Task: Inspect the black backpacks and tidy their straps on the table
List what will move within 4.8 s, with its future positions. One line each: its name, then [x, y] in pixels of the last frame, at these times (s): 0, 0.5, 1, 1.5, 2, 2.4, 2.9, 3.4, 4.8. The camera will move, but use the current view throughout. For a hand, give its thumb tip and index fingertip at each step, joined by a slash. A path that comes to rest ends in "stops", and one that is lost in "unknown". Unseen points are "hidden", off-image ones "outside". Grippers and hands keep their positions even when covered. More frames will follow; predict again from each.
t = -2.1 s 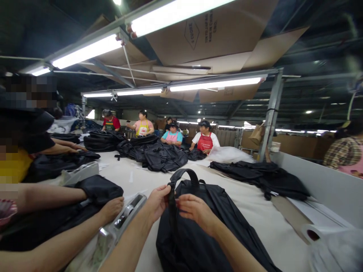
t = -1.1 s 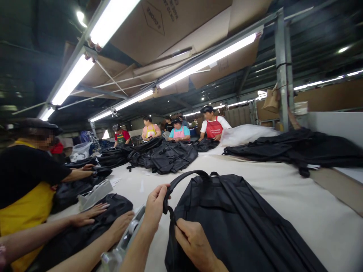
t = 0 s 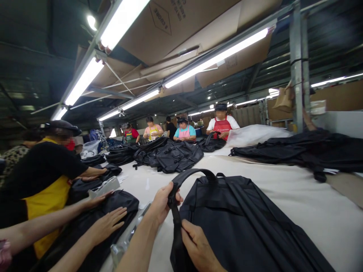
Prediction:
black backpack: [235, 227] [235, 232] [238, 241] [232, 229] [235, 230] [236, 238] [237, 234] [239, 237] [243, 256]
left hand: [174, 180]/[179, 191] [178, 180]/[179, 184] [178, 206]/[190, 206] [178, 203]/[181, 203] [187, 231]/[186, 238] [192, 255]/[196, 244] [193, 230]/[193, 225] [194, 231]/[189, 236] [195, 215]/[194, 218]
right hand: [180, 228]/[181, 242] [179, 226]/[182, 240] [188, 212]/[181, 218] [177, 227]/[180, 240] [193, 222]/[189, 227] [193, 239]/[181, 229] [202, 222]/[194, 207] [200, 225]/[193, 212] [199, 223]/[190, 208]

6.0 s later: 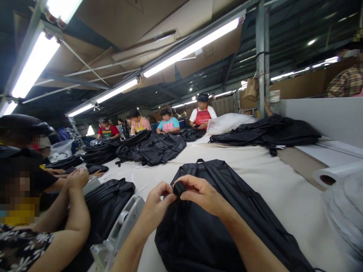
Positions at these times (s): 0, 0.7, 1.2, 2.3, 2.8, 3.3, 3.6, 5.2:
black backpack: [214, 219] [214, 217] [213, 217] [217, 213] [219, 213] [217, 207] [218, 208] [210, 202]
left hand: [176, 192]/[174, 197] [177, 199]/[173, 199] [174, 201]/[171, 202] [152, 197]/[149, 196] [152, 198]/[151, 199] [149, 200]/[150, 197] [151, 201]/[154, 196] [155, 193]/[157, 196]
right hand: [183, 198]/[174, 187] [183, 198]/[177, 190] [178, 203]/[170, 193] [166, 197]/[165, 209] [170, 224]/[160, 219] [168, 213]/[169, 221] [170, 211]/[168, 215] [168, 218]/[163, 221]

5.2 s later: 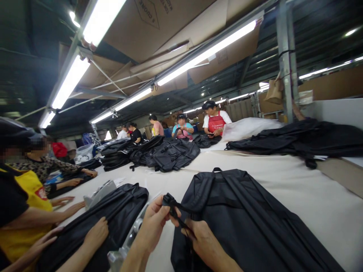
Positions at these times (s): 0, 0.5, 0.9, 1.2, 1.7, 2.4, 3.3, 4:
black backpack: [235, 221] [231, 229] [218, 212] [210, 207] [206, 206] [231, 241] [230, 242] [226, 246]
left hand: [172, 203]/[174, 207] [194, 224]/[195, 211] [184, 215]/[181, 209] [183, 210]/[184, 214] [188, 216]/[183, 213] [180, 219]/[173, 202] [291, 221]/[280, 204] [237, 235]/[248, 239]
right hand: [185, 232]/[180, 235] [203, 165]/[198, 163] [187, 155]/[196, 143] [185, 155]/[198, 141] [186, 156]/[197, 142] [279, 233]/[281, 223] [231, 154]/[231, 156] outside

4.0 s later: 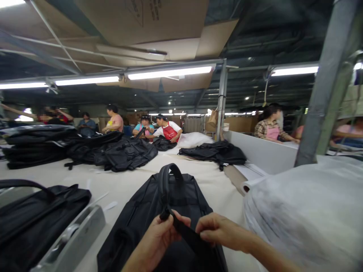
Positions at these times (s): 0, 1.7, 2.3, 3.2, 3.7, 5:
black backpack: [164, 227] [161, 235] [162, 229] [162, 231] [164, 231] [163, 236]
right hand: [202, 239]/[196, 243] [158, 263]/outside [166, 245]/[166, 259] [166, 248]/[166, 261] [169, 240]/[172, 255] [166, 250]/[172, 261]

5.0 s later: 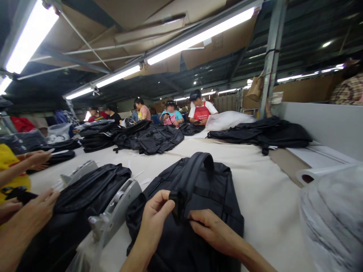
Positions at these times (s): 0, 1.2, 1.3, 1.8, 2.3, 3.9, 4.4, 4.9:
black backpack: [186, 212] [185, 211] [185, 214] [191, 213] [196, 214] [192, 186] [172, 200] [173, 209]
left hand: [175, 200]/[175, 201] [197, 240]/[198, 222] [204, 259]/[204, 226] [224, 214]/[206, 179] [225, 234]/[226, 224] unknown
right hand: [190, 223]/[197, 234] [211, 232]/[196, 232] [209, 234]/[196, 234] [252, 214]/[215, 206] [245, 161]/[237, 164] [229, 135]/[240, 128] [206, 149]/[203, 147] [201, 250]/[199, 232]

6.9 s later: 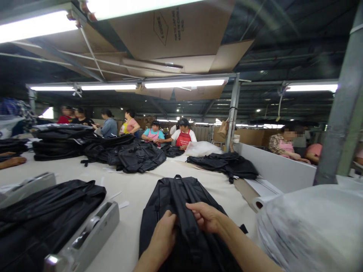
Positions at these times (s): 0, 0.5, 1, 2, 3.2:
black backpack: [184, 225] [182, 223] [186, 225] [187, 224] [187, 216]
left hand: [172, 231]/[180, 228] [168, 213]/[174, 243] [181, 219]/[183, 221] [175, 221]/[176, 226] [175, 218]/[166, 223]
right hand: [186, 206]/[193, 212] [186, 194]/[186, 198] [182, 203]/[184, 219] [173, 208]/[169, 221] [173, 205]/[176, 214]

